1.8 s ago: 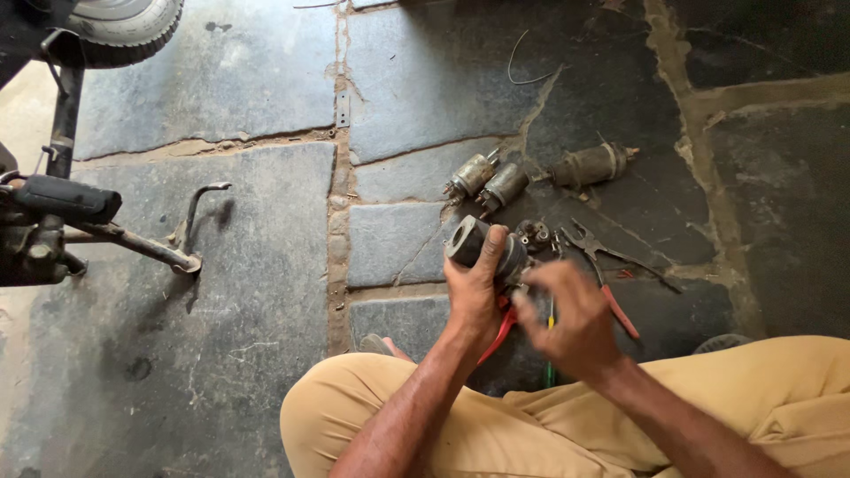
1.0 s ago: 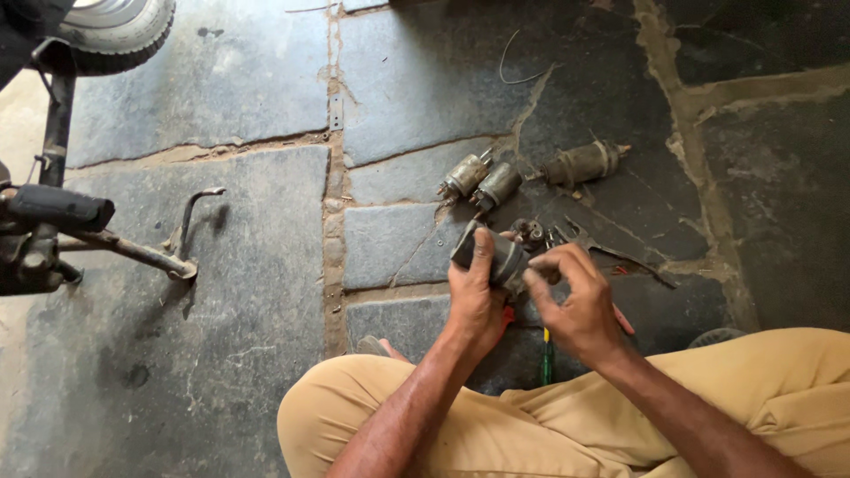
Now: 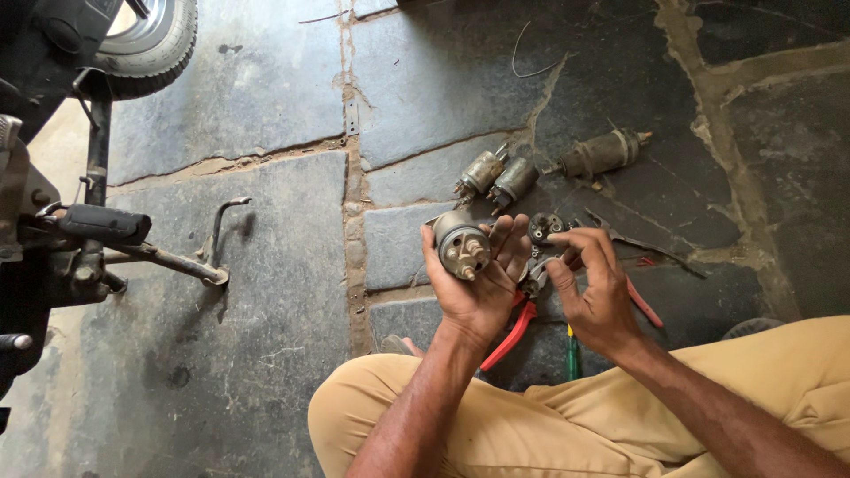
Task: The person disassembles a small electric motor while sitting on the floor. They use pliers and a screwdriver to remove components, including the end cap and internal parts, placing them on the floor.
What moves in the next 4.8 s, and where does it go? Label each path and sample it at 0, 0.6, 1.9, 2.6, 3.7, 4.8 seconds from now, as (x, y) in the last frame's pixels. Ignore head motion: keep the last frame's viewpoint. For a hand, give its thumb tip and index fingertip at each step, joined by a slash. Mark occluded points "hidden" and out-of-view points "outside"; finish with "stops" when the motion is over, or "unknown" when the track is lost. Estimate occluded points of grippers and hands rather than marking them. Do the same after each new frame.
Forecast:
black cylindrical motor housing with end cap: (461, 244) (496, 247) (502, 250) (494, 246) (511, 240) (512, 244)
left hand: (419, 228)/(483, 230) (469, 227)/(501, 225) (504, 234)/(499, 227) (458, 222)/(525, 228) (503, 227)/(515, 213) (449, 229)/(493, 256)
right hand: (549, 263)/(552, 239) (544, 270)/(542, 240) (534, 273)/(543, 265) (552, 263)/(565, 263) (556, 266)/(560, 238) (549, 271)/(558, 269)

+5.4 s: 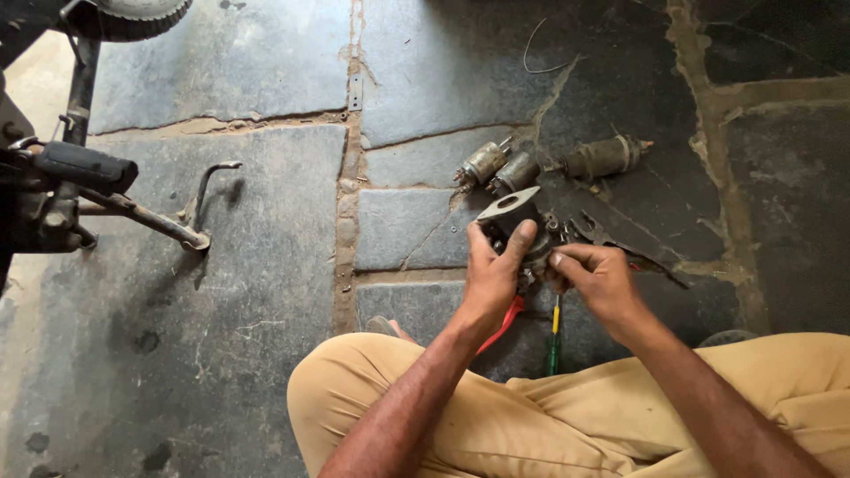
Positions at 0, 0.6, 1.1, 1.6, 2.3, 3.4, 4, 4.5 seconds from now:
black cylindrical motor housing with end cap: (515, 227) (526, 232) (477, 232) (430, 230) (433, 213) (454, 200) (450, 195) (461, 194)
pliers with one red and one bare handle: (612, 246) (612, 246) (612, 246) (612, 246) (543, 266) (521, 271) (538, 263) (548, 254)
left hand: (527, 225)/(507, 219) (526, 226)/(524, 219) (439, 202)/(477, 209) (402, 197)/(429, 203) (418, 183)/(447, 194) (468, 172)/(457, 182) (467, 187)/(466, 171) (468, 189)/(476, 165)
right hand: (555, 259)/(544, 262) (561, 266)/(566, 266) (589, 246)/(600, 236) (615, 293)/(632, 242) (573, 322)/(570, 309) (538, 316)/(535, 307) (578, 309)/(561, 272) (566, 291)/(577, 275)

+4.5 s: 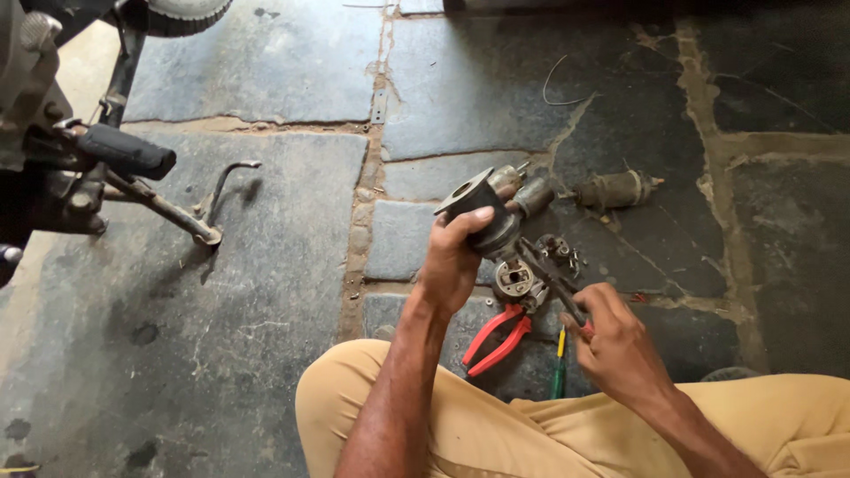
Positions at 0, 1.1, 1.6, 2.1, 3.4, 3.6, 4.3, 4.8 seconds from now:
black cylindrical motor housing with end cap: (479, 215) (455, 221) (459, 226) (465, 232) (467, 227) (472, 228) (476, 208) (553, 262)
pliers with one red and one bare handle: (552, 281) (539, 277) (512, 323) (526, 326) (522, 321) (522, 317) (543, 304) (610, 308)
left hand: (488, 211)/(495, 190) (468, 208)/(469, 210) (423, 193)/(472, 206) (433, 201)/(486, 208) (434, 201)/(484, 206) (449, 201)/(485, 209) (461, 213)/(465, 206) (494, 214)/(470, 185)
right hand: (566, 319)/(577, 305) (570, 318)/(575, 307) (549, 352)/(513, 364) (556, 344)/(514, 369) (547, 346)/(532, 370) (532, 352)/(526, 372) (534, 325)/(536, 312) (609, 332)/(624, 333)

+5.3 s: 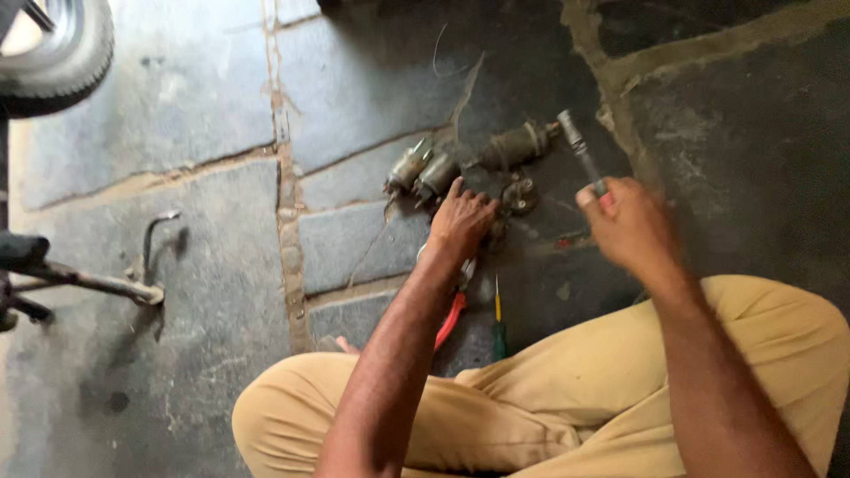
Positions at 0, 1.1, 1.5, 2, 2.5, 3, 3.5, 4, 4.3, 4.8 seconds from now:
pliers with one red and one bare handle: (584, 159) (434, 286) (425, 299) (450, 286) (446, 261) (431, 295) (430, 300) (429, 301) (442, 287) (435, 299)
left hand: (486, 220)/(499, 196) (339, 210)/(370, 190) (323, 218)/(365, 191) (352, 195)/(371, 183) (351, 204)/(365, 208) (329, 209)/(365, 192) (322, 218)/(364, 190) (319, 219)/(365, 189) (342, 204)/(372, 186) (328, 210)/(365, 190)
right hand: (583, 196)/(601, 204) (476, 305)/(453, 335) (477, 313)/(457, 350) (465, 319)/(469, 338) (491, 298)/(478, 269) (477, 307)/(455, 337) (483, 308)/(466, 345) (482, 313)/(474, 347) (463, 319)/(475, 331) (475, 317)/(466, 352)

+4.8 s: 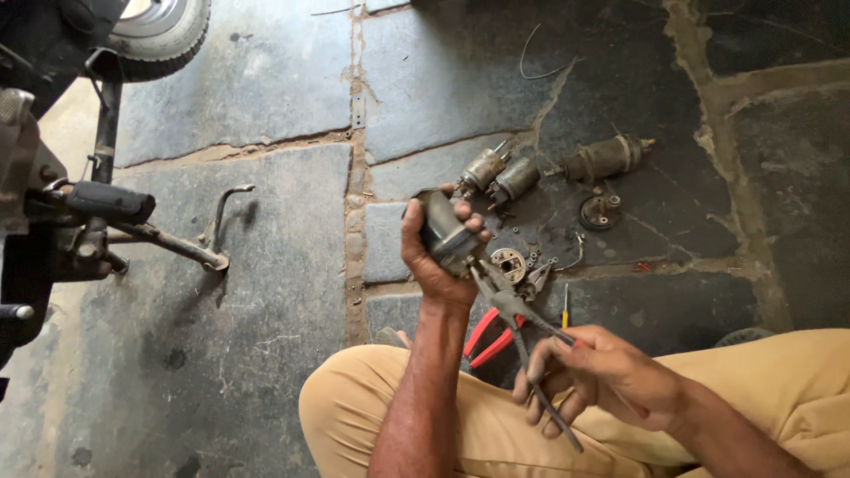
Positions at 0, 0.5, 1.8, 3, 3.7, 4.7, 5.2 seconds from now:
black cylindrical motor housing with end cap: (445, 231) (443, 230) (451, 230) (488, 239) (492, 241) (491, 235) (503, 242)
pliers with one red and one bare handle: (515, 315) (508, 316) (619, 258) (629, 270) stops
left hand: (408, 205)/(446, 187) (405, 211)/(451, 187) (428, 200)/(445, 201) (496, 214)/(482, 210) (489, 213)/(484, 211) (458, 203)/(489, 205) (493, 214)/(494, 206)
right hand: (556, 340)/(539, 375) (563, 335)/(545, 379) (630, 284)/(654, 288) (526, 283)/(524, 268) (532, 268)/(531, 264) (536, 274)/(537, 238) (506, 288)/(514, 249)

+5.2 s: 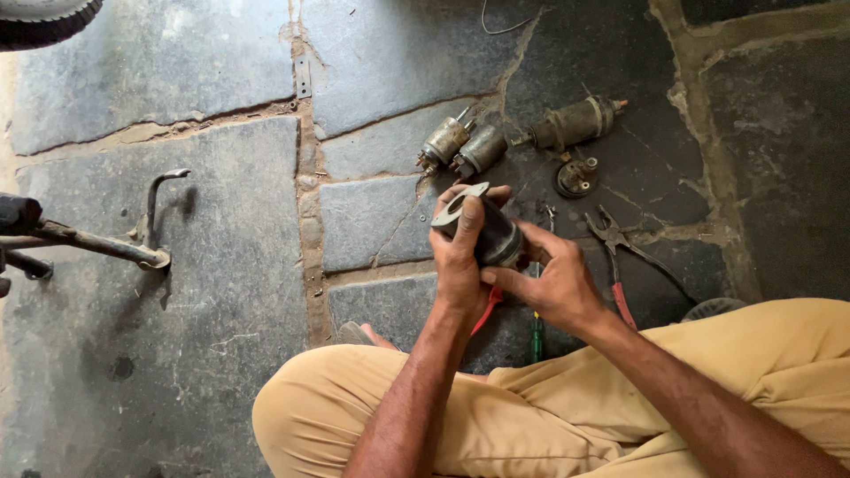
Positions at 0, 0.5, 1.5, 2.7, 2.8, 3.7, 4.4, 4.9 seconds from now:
black cylindrical motor housing with end cap: (483, 228) (482, 229) (471, 224) (491, 237) (491, 235) (480, 212) (436, 231) (448, 232)
left hand: (471, 202)/(472, 188) (462, 202)/(467, 189) (428, 190)/(480, 197) (480, 187)/(480, 191) (483, 188)/(480, 193) (489, 183)/(467, 172) (386, 195)/(452, 174) (401, 193)/(449, 177)
right hand: (489, 278)/(496, 232) (483, 276)/(490, 237) (480, 278)/(496, 231) (518, 237)/(513, 281) (517, 239)/(510, 283) (521, 242)/(528, 239) (465, 345)/(439, 318) (459, 345)/(483, 297)

